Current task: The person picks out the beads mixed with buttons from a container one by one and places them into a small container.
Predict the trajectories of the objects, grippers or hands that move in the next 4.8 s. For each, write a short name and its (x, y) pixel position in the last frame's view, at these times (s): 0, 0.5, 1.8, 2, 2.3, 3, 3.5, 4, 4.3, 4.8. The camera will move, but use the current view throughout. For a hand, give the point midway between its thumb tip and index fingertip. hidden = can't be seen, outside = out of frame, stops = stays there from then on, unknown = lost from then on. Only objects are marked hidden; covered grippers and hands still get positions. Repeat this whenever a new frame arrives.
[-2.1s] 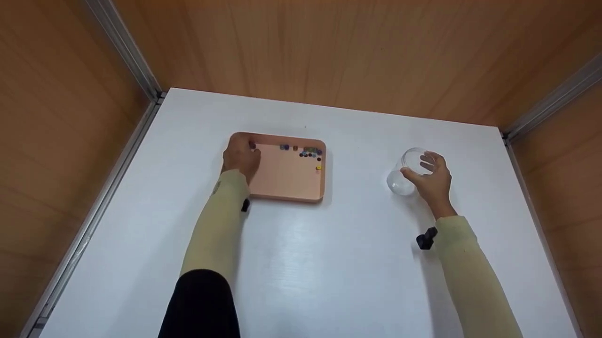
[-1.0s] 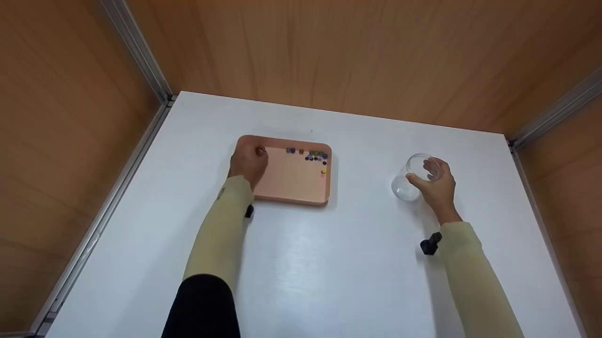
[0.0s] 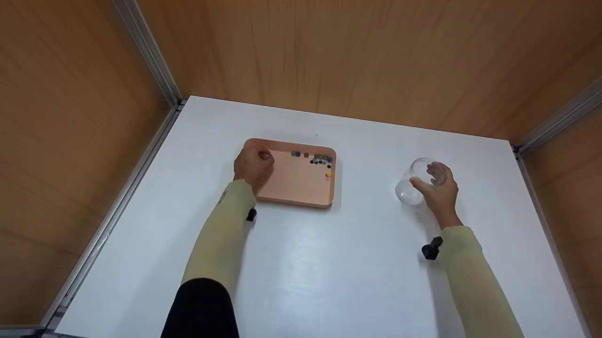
dark blue bead: (267, 156) (269, 156) (270, 158) (271, 158) (273, 159) (280, 160) (289, 162) (293, 162) (296, 162) (306, 163)
left hand: (267, 156) (269, 158) (269, 158) (269, 157) (271, 158) (278, 160) (288, 162) (291, 164) (294, 164) (303, 164)

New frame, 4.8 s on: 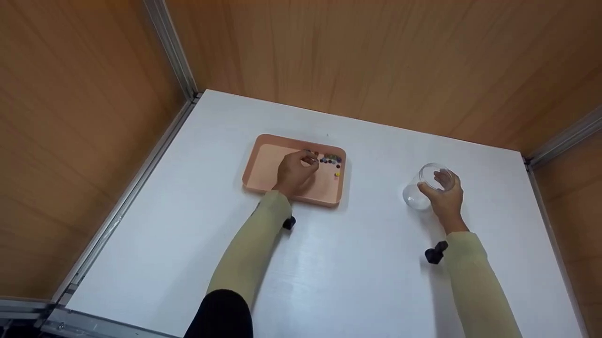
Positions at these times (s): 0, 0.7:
dark blue bead: (316, 161) (331, 161)
left hand: (313, 162) (327, 162)

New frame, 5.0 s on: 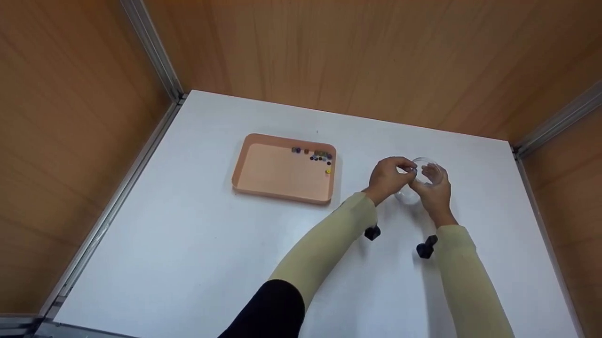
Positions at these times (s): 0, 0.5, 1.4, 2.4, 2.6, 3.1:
dark blue bead: (414, 170) (416, 170) hidden (404, 182) stops
left hand: (412, 171) (413, 171) (404, 173) (382, 165) (377, 163) (366, 159)

